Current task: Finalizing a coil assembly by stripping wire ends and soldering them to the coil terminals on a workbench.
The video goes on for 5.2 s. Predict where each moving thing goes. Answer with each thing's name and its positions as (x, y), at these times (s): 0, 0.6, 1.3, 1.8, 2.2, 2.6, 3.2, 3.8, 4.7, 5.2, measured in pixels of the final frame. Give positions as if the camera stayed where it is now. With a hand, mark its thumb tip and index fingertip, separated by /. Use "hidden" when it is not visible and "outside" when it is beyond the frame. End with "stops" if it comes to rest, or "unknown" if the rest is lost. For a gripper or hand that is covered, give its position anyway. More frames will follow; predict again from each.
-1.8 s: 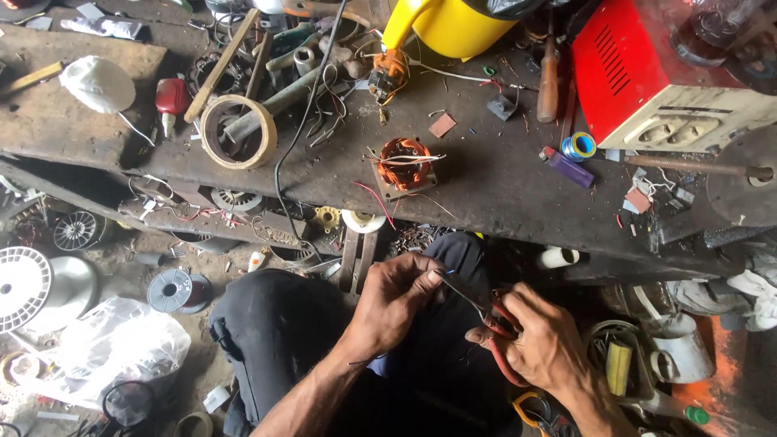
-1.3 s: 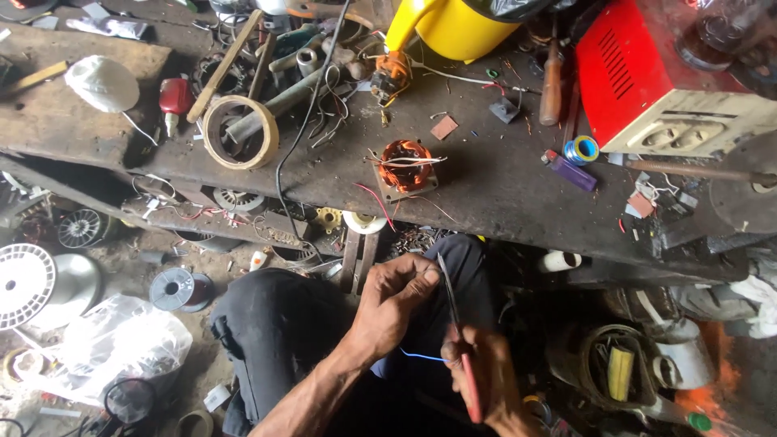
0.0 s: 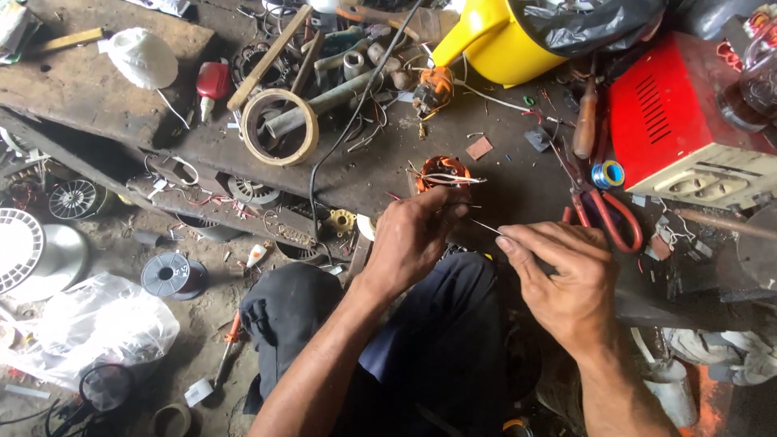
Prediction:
left hand: (460, 213)/(464, 208) (460, 205)/(464, 205) (461, 213)/(468, 206) (460, 214)/(462, 210) (460, 212)/(461, 210) (464, 214)/(465, 213) (464, 216)/(463, 219) (467, 218)/(466, 224) stops
right hand: (503, 231)/(495, 232) (490, 189)/(488, 188) (479, 179)/(480, 179) (472, 184)/(472, 183) (461, 231)/(455, 233) (483, 200)/(478, 197) (470, 234)/(464, 230) (485, 208)/(479, 205) (478, 225)/(474, 225) (479, 224)/(474, 222)

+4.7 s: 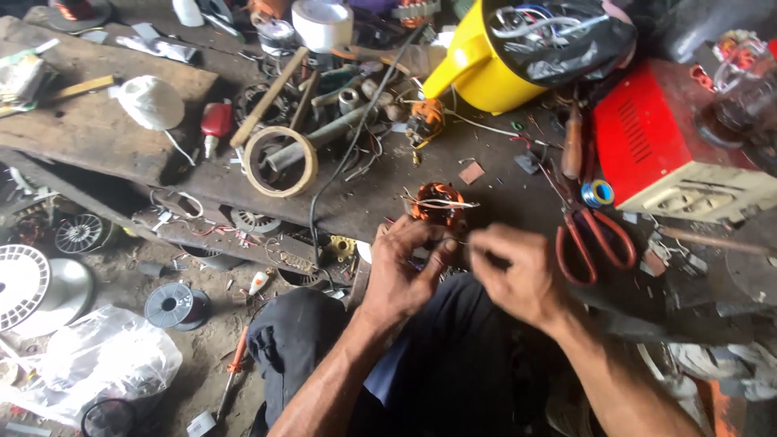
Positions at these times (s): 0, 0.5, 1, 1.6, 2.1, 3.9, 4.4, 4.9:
left hand: (456, 242)/(455, 247) (457, 247)/(453, 252) (454, 244)/(453, 250) (453, 245)/(452, 249) (454, 248)/(451, 250) (345, 186)/(364, 186) (349, 150)/(345, 151) (364, 191)/(371, 217)
right hand: (465, 249)/(461, 248) (466, 247)/(461, 246) (470, 254)/(461, 254) (473, 253)/(465, 246) (484, 242)/(474, 251) (503, 353)/(501, 346) unknown

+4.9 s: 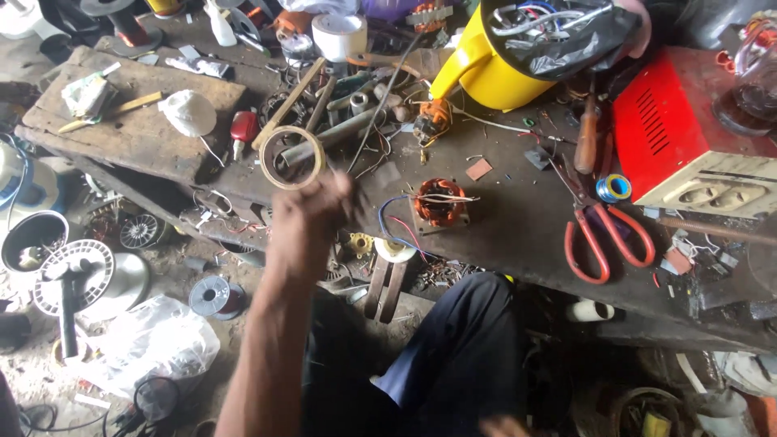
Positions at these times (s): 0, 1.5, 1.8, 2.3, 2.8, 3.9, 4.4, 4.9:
red-handled scissors: (590, 209) (588, 217) (574, 340) (501, 342) (499, 343) (476, 370) (575, 219) (578, 204)
left hand: (355, 176)/(362, 200) (459, 318)/(464, 320) (460, 312)/(460, 319) (462, 316)/(472, 317) (464, 319)/(463, 325) (455, 314)/(454, 328) (456, 314)/(458, 319) (459, 311)/(457, 318)
right hand: (477, 426)/(483, 402) (591, 239)/(605, 213) (544, 330)/(562, 305) (478, 358)/(512, 334) (476, 362)/(510, 346) (462, 371)/(467, 385) (578, 265)/(587, 239) (465, 309)/(465, 312)

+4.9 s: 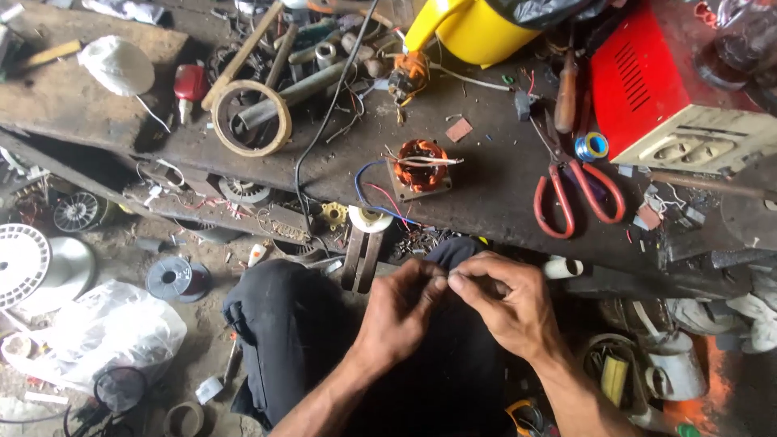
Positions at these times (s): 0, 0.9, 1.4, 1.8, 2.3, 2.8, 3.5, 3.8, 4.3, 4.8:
short white wire: (447, 277) (443, 274) (437, 278) (462, 235) (445, 208) (451, 225) (455, 253) (446, 255) (426, 223) (437, 215)
left hand: (446, 281)/(445, 288) (405, 264)/(419, 253) (388, 218)/(393, 207) (425, 203)/(434, 198) (432, 205)/(435, 200) (420, 211)/(424, 195) (380, 233)/(379, 226) (381, 239)/(388, 236) (386, 234)/(389, 239) (429, 219)/(431, 204)
right hand: (453, 279)/(452, 281) (452, 277)/(453, 276) (452, 279)/(453, 277) (476, 235)/(470, 235) (458, 205)/(454, 208) (464, 217)/(460, 222) (468, 250)/(463, 251) (457, 251)/(455, 250) (441, 226)/(437, 229) (445, 213)/(441, 218)

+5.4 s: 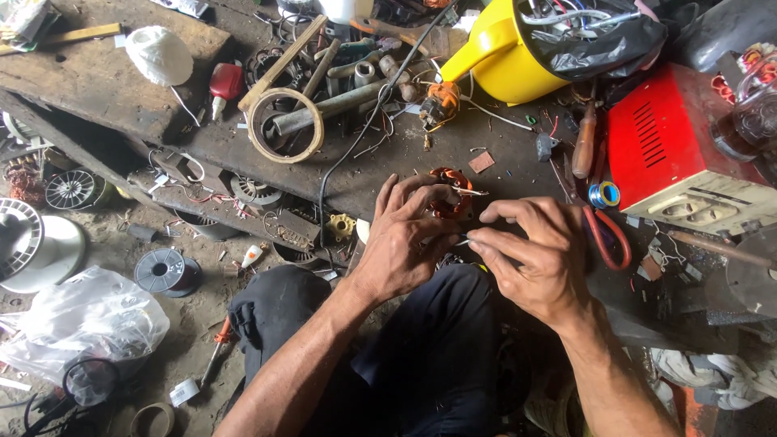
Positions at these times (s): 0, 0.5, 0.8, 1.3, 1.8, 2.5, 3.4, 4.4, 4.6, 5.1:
right hand: (475, 239)/(470, 241) (472, 234)/(470, 239) (468, 229)/(470, 233) (471, 232)/(470, 239) (464, 241)/(480, 220) (474, 217)/(468, 209) (462, 244)/(467, 233) (473, 230)/(470, 228) (464, 237)/(466, 249) (471, 235)/(469, 245)

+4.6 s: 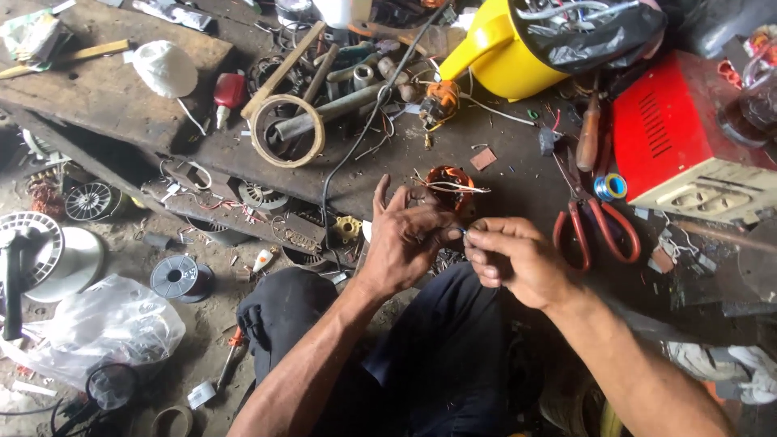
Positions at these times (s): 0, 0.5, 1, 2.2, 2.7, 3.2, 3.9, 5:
red-handled scissors: (583, 204) (583, 204) (583, 204) (583, 204) (583, 204) (581, 206) (511, 318) (570, 219)
short white wire: (464, 231) (466, 232) (463, 229) (463, 231) (466, 233) (462, 221) (469, 227) (444, 209)
left hand: (460, 234)/(457, 231) (462, 233)/(461, 233) (460, 232)/(460, 230) (461, 238)/(460, 228) (459, 239)/(457, 232) (455, 232)/(461, 217) (461, 231)/(457, 234) (439, 215)/(441, 222)
right hand: (466, 234)/(468, 246) (472, 233)/(471, 243) (472, 226)/(470, 234) (468, 225)/(470, 226) (471, 228)/(473, 228) (573, 248)/(596, 209) (510, 329)/(494, 320) (572, 241)/(578, 233)

